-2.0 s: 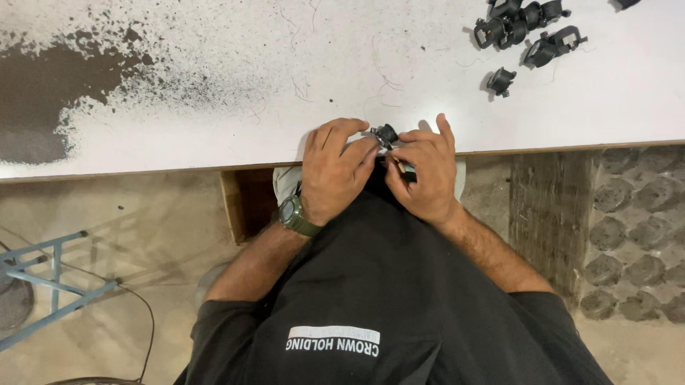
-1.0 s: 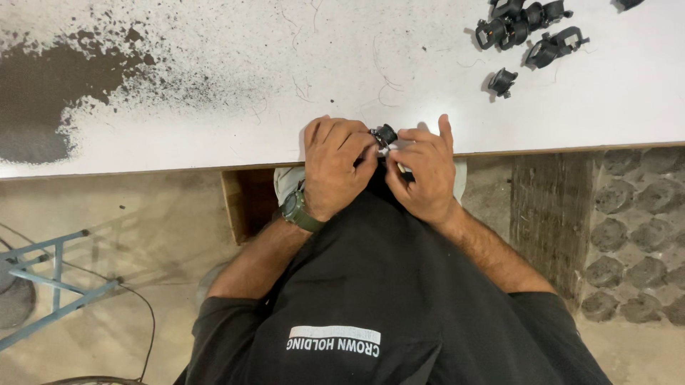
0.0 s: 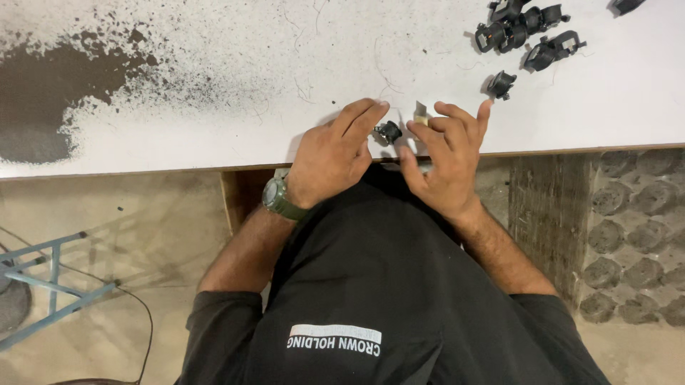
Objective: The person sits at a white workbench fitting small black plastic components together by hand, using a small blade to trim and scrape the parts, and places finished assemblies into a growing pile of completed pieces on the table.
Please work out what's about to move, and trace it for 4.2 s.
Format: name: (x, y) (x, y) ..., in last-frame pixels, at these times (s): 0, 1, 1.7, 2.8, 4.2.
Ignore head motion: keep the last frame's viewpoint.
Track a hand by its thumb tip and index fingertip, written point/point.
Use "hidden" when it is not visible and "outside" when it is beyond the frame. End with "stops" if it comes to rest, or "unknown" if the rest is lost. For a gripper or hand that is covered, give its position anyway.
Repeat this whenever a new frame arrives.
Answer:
small blade with taped grip: (421, 115) (405, 113) (401, 158) (383, 43) (363, 93)
small black plastic bobbin: hidden hidden hidden outside (345, 118)
left hand: (363, 144)/(380, 109) (368, 134)/(366, 130) (372, 141)/(367, 138) (267, 75)/(254, 56) (337, 129)/(335, 111)
right hand: (405, 148)/(411, 130) (386, 147)/(395, 125) (394, 152)/(396, 146) (387, 48)/(397, 13) (351, 141)/(358, 106)

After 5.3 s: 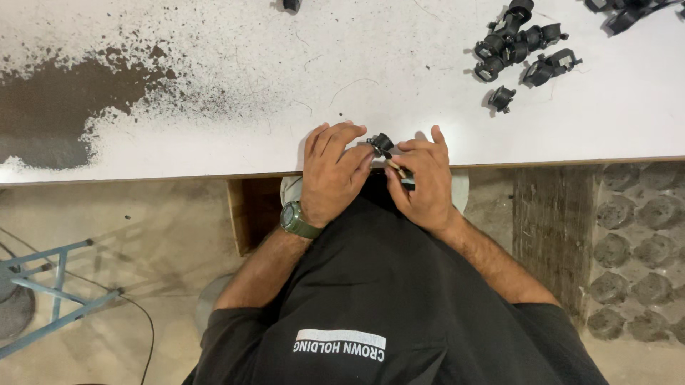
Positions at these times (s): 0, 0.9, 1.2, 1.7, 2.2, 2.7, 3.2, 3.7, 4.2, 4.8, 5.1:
small blade with taped grip: (397, 169) (396, 172) (398, 179) (402, 150) (407, 120) (396, 132) (392, 135) (393, 134) (392, 134) (400, 128) (392, 171)
small black plastic bobbin: (381, 144) (380, 144) (379, 143) (379, 143) (382, 141) (379, 152) (374, 155) (372, 153) (370, 153) (374, 152) (381, 151)
left hand: (369, 157)/(368, 149) (369, 153)/(368, 148) (367, 154)/(366, 149) (366, 155)/(367, 150) (366, 153)/(369, 125) (364, 151)/(365, 146) (364, 153)/(366, 146) (361, 160)/(362, 158) stops
right hand: (391, 168)/(397, 158) (387, 166)/(389, 159) (387, 168)/(390, 166) (386, 162)/(382, 158) (387, 156)/(395, 134) (381, 165)/(391, 146) (380, 169)/(387, 146) (379, 167)/(391, 146) (378, 168)/(390, 147) (385, 163)/(394, 142) (389, 174)/(392, 163)

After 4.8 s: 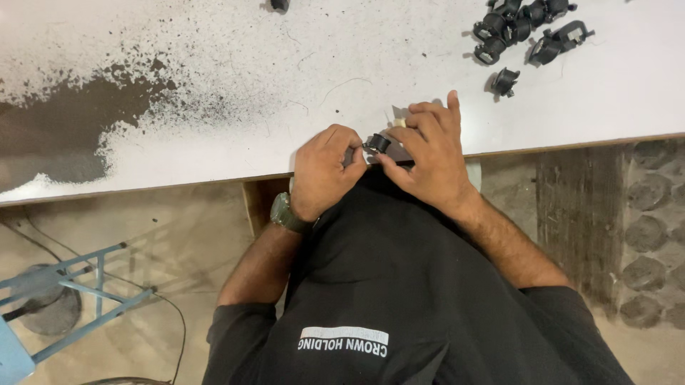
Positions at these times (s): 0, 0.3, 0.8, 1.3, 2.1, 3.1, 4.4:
small blade with taped grip: (398, 120) (390, 165) (393, 171) (393, 165) (400, 122) outside outside
small black plastic bobbin: (378, 144) (385, 143) (388, 143) (389, 141) (474, 71) (474, 71) hidden
heap of black plastic bobbins: (521, 32) (521, 32) (521, 32) (521, 32) (521, 32) outside outside
left hand: (358, 150)/(355, 147) (363, 153)/(358, 150) (363, 157)/(358, 154) (365, 155)/(362, 152) (234, 130)/(227, 123) (492, 27)/outside outside
right hand: (385, 157)/(392, 135) (388, 168)/(390, 157) (388, 165)/(386, 158) (389, 161)/(385, 154) (405, 127)/(410, 113) outside outside

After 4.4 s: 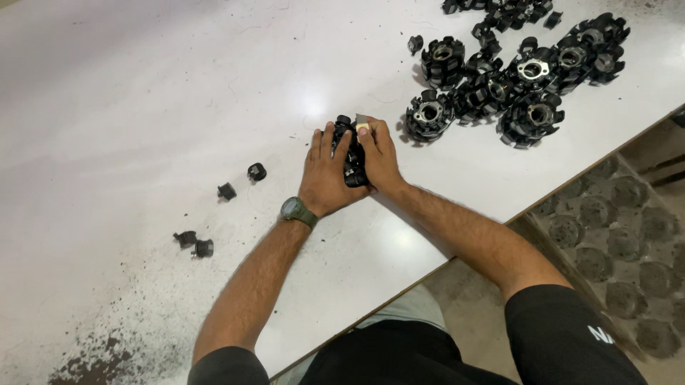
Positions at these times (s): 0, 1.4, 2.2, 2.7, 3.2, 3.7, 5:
small blade with taped grip: (362, 125) (374, 103) (248, 232) (252, 293) (264, 325) (259, 299) (282, 285)
heap of black plastic bobbins: (351, 153) (404, 26) stops
left hand: (371, 192)/(347, 133) (349, 216)/(328, 181) (189, 304)/(146, 297) (280, 376)/(248, 339) (28, 371)/outside (109, 308)/(77, 291) (339, 343)/(355, 346)
right hand: (363, 129)/(361, 128) (371, 111)/(376, 109) (247, 243)/(251, 233) (249, 310)/(239, 299) (260, 349)/(258, 343) (258, 315)/(257, 306) (321, 354)/(326, 322)

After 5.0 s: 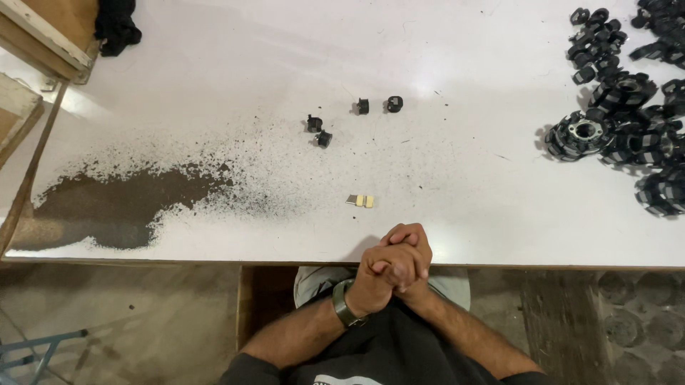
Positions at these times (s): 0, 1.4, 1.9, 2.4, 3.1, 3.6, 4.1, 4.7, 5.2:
small blade with taped grip: (362, 201) (362, 201) (362, 201) (362, 201) (358, 202) (397, 225) (413, 215) (423, 214) (417, 214)
small black plastic bobbin: (315, 124) (315, 124) (315, 124) (315, 124) (315, 124) hidden hidden (344, 166) (342, 153)
small black plastic bobbin: (323, 139) (323, 139) (323, 139) (323, 139) (323, 139) hidden hidden (351, 176) (348, 164)
small black plastic bobbin: (363, 106) (363, 106) (363, 106) (363, 106) (363, 106) hidden hidden (361, 165) (366, 162)
small black plastic bobbin: (394, 104) (394, 104) (394, 104) (394, 104) (394, 104) hidden hidden (369, 182) (375, 211)
left hand: (407, 256)/(412, 270) (312, 234)/(292, 207) (300, 241)/(296, 226) (308, 240)/(294, 215) (339, 149)/(315, 114) (420, 115)/(419, 105) (375, 197)/(384, 173) (375, 196)/(354, 196) (375, 220)/(370, 205)
right hand: (378, 261)/(394, 241) (442, 261)/(440, 216) unknown

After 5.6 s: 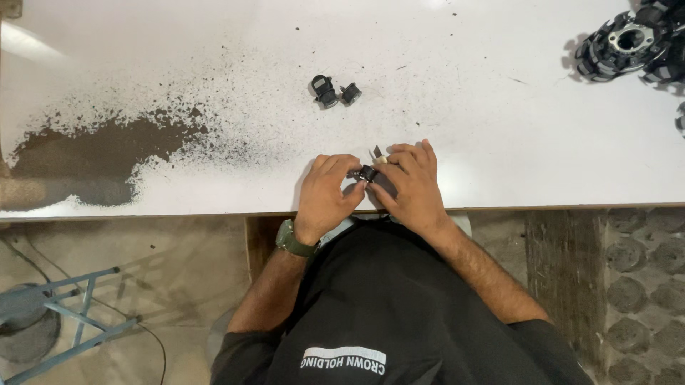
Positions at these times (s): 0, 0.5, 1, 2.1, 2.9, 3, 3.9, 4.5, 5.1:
small blade with taped grip: (379, 157) (390, 164) (393, 161) (426, 173) (399, 200) (399, 200) (397, 205) (398, 211) hidden
small black plastic bobbin: (366, 173) (378, 178) (384, 176) (385, 176) (384, 177) (384, 178) (384, 180) (383, 181) (385, 172)
left hand: (361, 184)/(359, 165) (365, 186)/(366, 179) (370, 194)/(372, 171) (376, 190)/(370, 179) stops
right hand: (373, 188)/(374, 166) (382, 193)/(388, 174) (383, 190)/(391, 172) (416, 189)/(430, 174) (392, 200)/(395, 190) (391, 199)/(394, 189) (390, 197)/(393, 193) (389, 199)/(390, 198) (393, 191)/(389, 189)

